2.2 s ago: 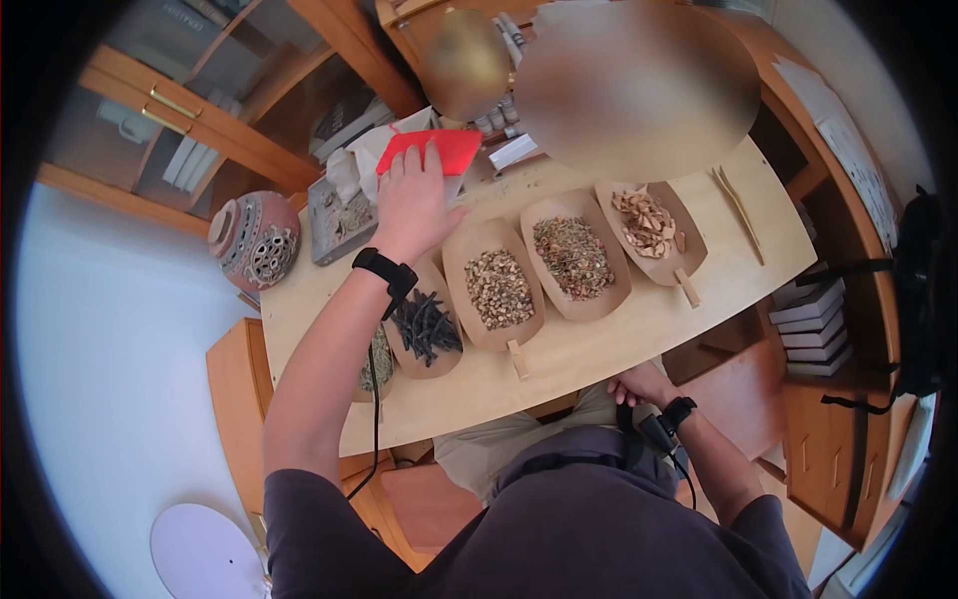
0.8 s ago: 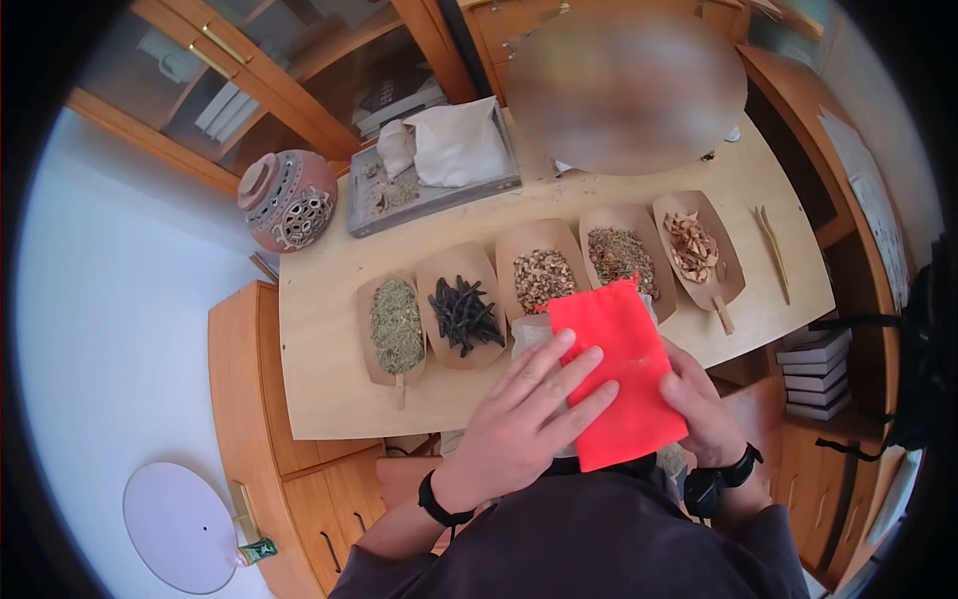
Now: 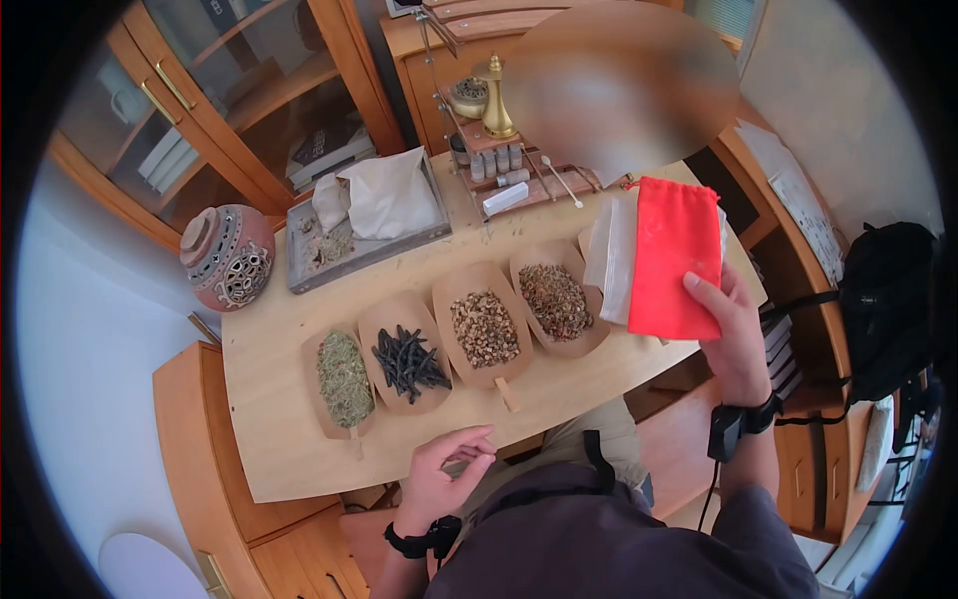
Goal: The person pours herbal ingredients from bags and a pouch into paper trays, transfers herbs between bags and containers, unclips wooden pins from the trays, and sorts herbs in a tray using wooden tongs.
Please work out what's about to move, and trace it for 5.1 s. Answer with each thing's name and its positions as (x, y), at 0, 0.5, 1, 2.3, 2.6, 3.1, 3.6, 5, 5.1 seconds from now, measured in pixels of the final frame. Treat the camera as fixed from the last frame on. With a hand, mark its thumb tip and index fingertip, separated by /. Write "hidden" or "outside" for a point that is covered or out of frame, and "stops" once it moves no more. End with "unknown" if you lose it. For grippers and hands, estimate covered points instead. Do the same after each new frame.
red cloth pouch bunched with white bags: (671, 259) (701, 118) outside (623, 2) stops
white translucent bag: hidden hidden (589, 86) (589, 86) (589, 86) (581, 85) (662, 108) outside outside
left hand: (486, 457)/(489, 429) (477, 446)/(480, 425) (474, 441)/(478, 420) (475, 437)/(479, 417) (475, 439)/(479, 420) stops
right hand: (691, 273)/(681, 249) (729, 121)/(715, 110) outside outside (662, 119)/(660, 104) (598, 113)/(582, 87) (697, 123)/(681, 107) outside outside

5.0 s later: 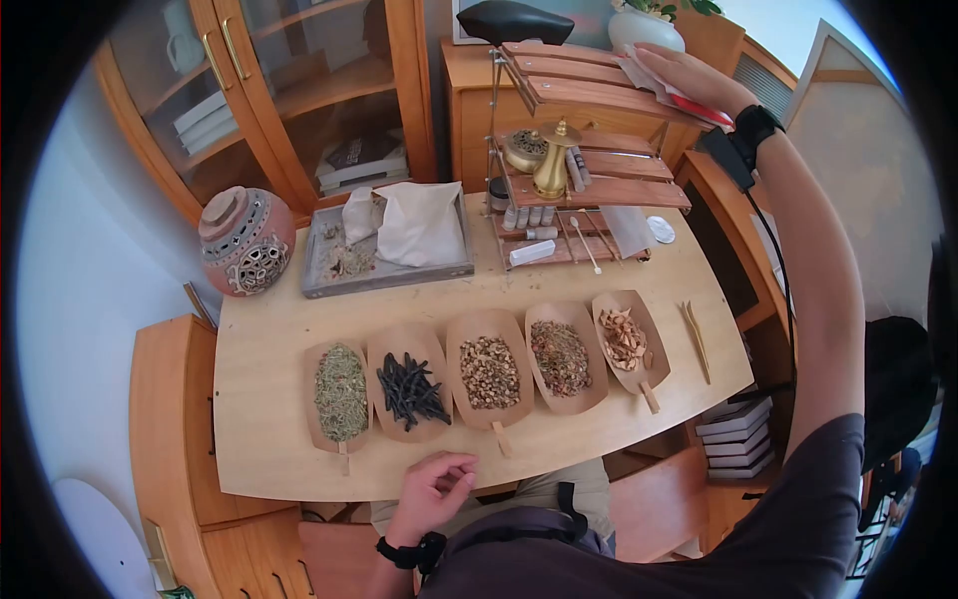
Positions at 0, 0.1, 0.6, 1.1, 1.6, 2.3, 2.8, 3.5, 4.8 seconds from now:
white translucent bag: (647, 73) (642, 77) (644, 76) (719, 102) (719, 102) (719, 102) (719, 102) hidden hidden
long translucent bag: (627, 229) (627, 229) (627, 229) (627, 229) (627, 229) (712, 266) (574, 388) (525, 432) (539, 398)
left hand: (469, 477)/(473, 460) (470, 479)/(475, 461) (471, 479)/(476, 464) (471, 480)/(476, 464) (472, 480)/(476, 464) (477, 484)/(483, 470) (478, 414)/(460, 367) (440, 401)/(455, 400) (368, 408)/(394, 423)
right hand: (636, 54)/(628, 49) (636, 58)/(628, 53) (639, 66)/(637, 54) (789, 85)/(780, 86) (639, 235)/(657, 241) (738, 282)/(741, 271) (641, 385)/(645, 341) (598, 374)/(585, 380) (607, 368)/(609, 365)

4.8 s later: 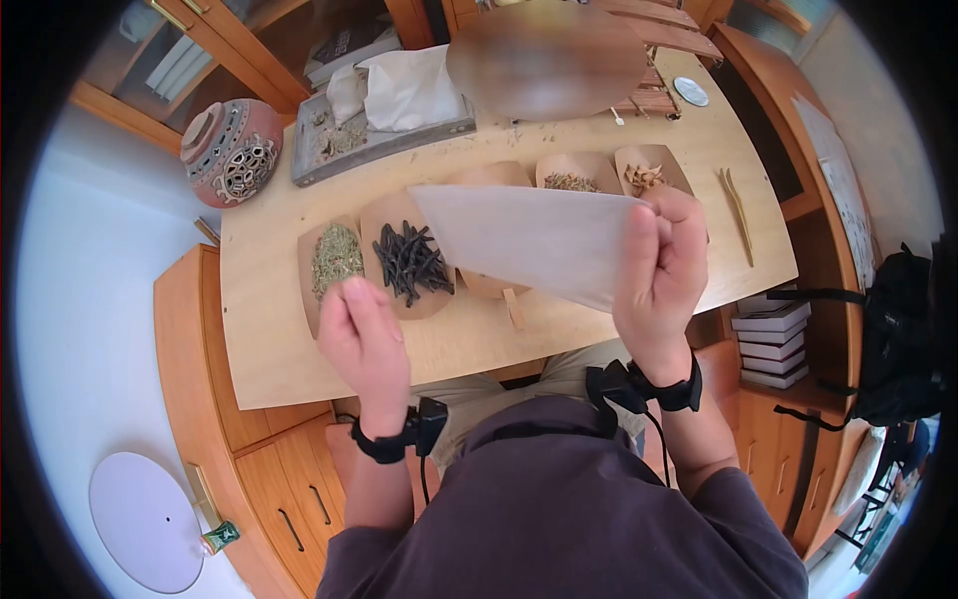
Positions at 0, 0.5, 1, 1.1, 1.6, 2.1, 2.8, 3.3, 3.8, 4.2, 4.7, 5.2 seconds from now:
long translucent bag: (536, 243) (502, 252) (468, 254) (471, 259) (466, 318) (464, 325) (457, 369) (499, 342) (482, 347) (488, 353) (488, 381) (491, 398)
left hand: (340, 280)/(374, 294) (396, 288)/(454, 226) (392, 318)/(453, 237) (381, 309)/(445, 235) (424, 350)/(461, 265) (413, 332)/(459, 267) (412, 346)/(451, 305) (441, 376)/(445, 334) (392, 354)/(395, 332) (412, 364)/(411, 345) (475, 399)/(500, 388) (468, 394)/(477, 380)
right hand: (629, 210)/(633, 207) (424, 374)/(416, 351) (414, 367)/(448, 214) (419, 374)/(447, 218) (446, 393)/(444, 289) (452, 436)/(386, 302) (497, 321)/(489, 265) (562, 304)/(555, 300) (555, 316)/(550, 314) (541, 334)/(549, 334) (504, 394)/(527, 386) (494, 397)/(521, 391)

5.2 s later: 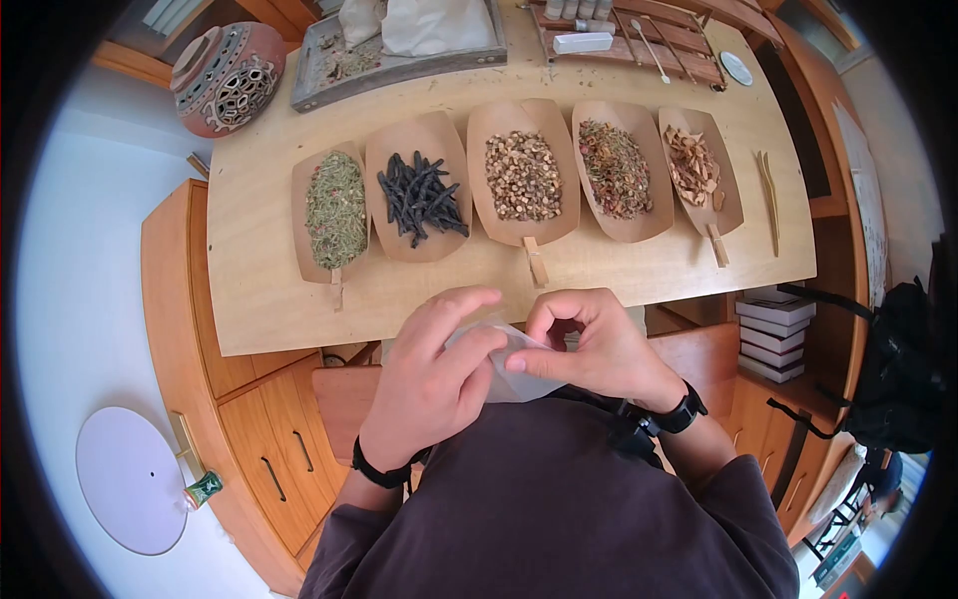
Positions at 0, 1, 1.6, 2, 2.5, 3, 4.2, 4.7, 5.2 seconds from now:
long translucent bag: (509, 364) (522, 358) (501, 349) (491, 355) (489, 332) (501, 320) (502, 302) (510, 305) (532, 298)
left hand: (480, 356)/(494, 341) (483, 358)/(492, 364) (460, 342)/(491, 333) (443, 334)/(467, 324) (455, 338)/(461, 274) (523, 373)/(466, 252) (451, 364)/(419, 274) (458, 367)/(427, 273) (454, 343)/(402, 255)
right hand: (512, 362)/(542, 357) (538, 326)/(535, 284) (527, 381)/(533, 362) (523, 387)/(533, 373) (523, 372)/(533, 357) (524, 370)/(530, 353) (573, 334)/(575, 320) (575, 315)/(583, 290) (624, 268)/(624, 264)

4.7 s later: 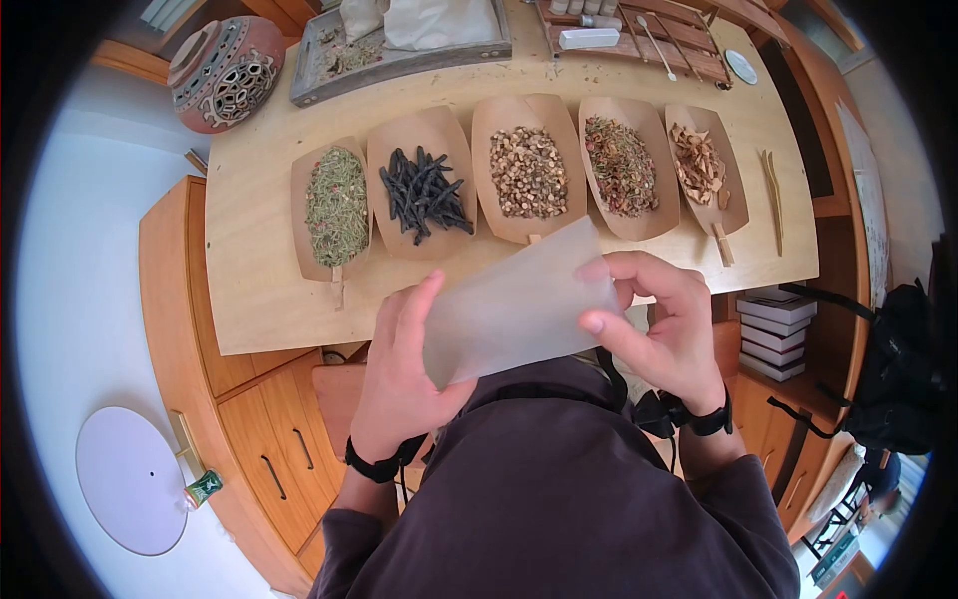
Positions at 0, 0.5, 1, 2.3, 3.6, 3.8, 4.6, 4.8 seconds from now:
long translucent bag: (516, 304) (540, 297) (549, 308) (562, 282) (516, 324) (512, 333) (501, 349) (507, 344)
left hand: (462, 367)/(431, 272) (460, 344)/(406, 253) (471, 365)/(455, 288) (495, 359)/(470, 263) (514, 368)/(471, 251) (520, 387)/(493, 262) (511, 390)/(502, 273) (507, 387)/(494, 269)
right hand: (583, 316)/(591, 290) (633, 268)/(633, 264) (646, 248)/(645, 217) (672, 238)/(670, 199) (559, 357)/(566, 288) (549, 395)/(546, 331) (532, 397)/(538, 367) (542, 384)/(546, 372)

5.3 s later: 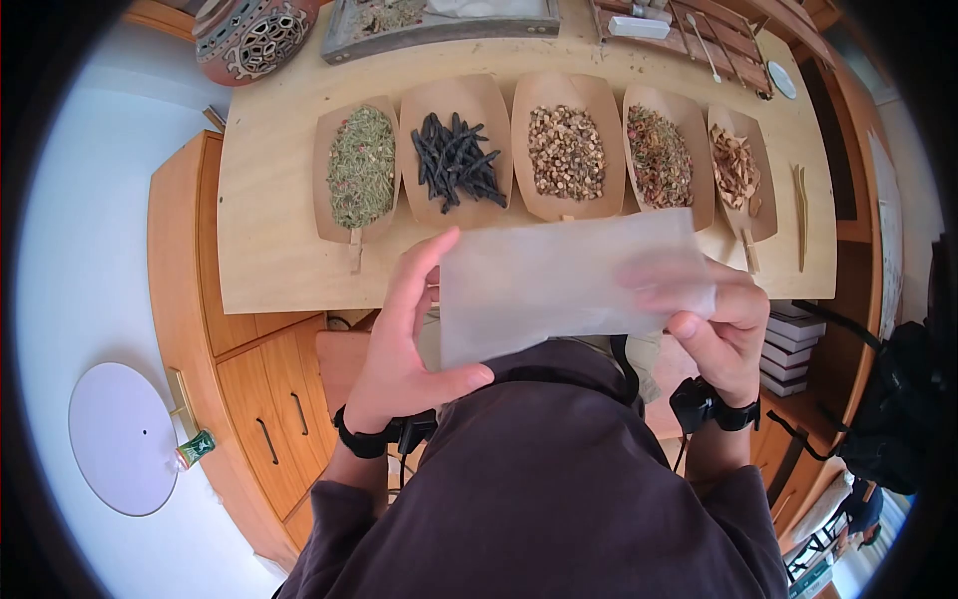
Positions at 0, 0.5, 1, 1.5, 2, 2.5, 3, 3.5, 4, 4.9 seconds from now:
long translucent bag: (569, 285) (586, 277) (562, 275) (542, 289) (545, 284) (548, 286) (544, 293) (540, 293) (536, 294) (504, 291)
paper tray of tan root slices with wooden pin: (739, 171) (739, 171) (739, 171) (739, 171) (740, 173) (743, 177) (741, 174) (765, 186) (763, 176) (767, 175)
left hand: (495, 372)/(456, 235) (466, 320)/(458, 249) (491, 339)/(456, 239) (530, 326)/(526, 231) (529, 321)/(527, 229) (537, 322)/(531, 232) (531, 326)/(528, 237) (527, 324)/(525, 239) (528, 322)/(522, 237) (497, 323)/(486, 238)
right hand: (663, 330)/(639, 305) (692, 347)/(659, 311) (618, 346)/(606, 320) (642, 335)/(644, 268) (740, 248)/(751, 230) (747, 252)/(766, 236) (745, 231)/(767, 224) (766, 228)/(791, 227) (754, 228)/(786, 214) (784, 223)/(800, 213)

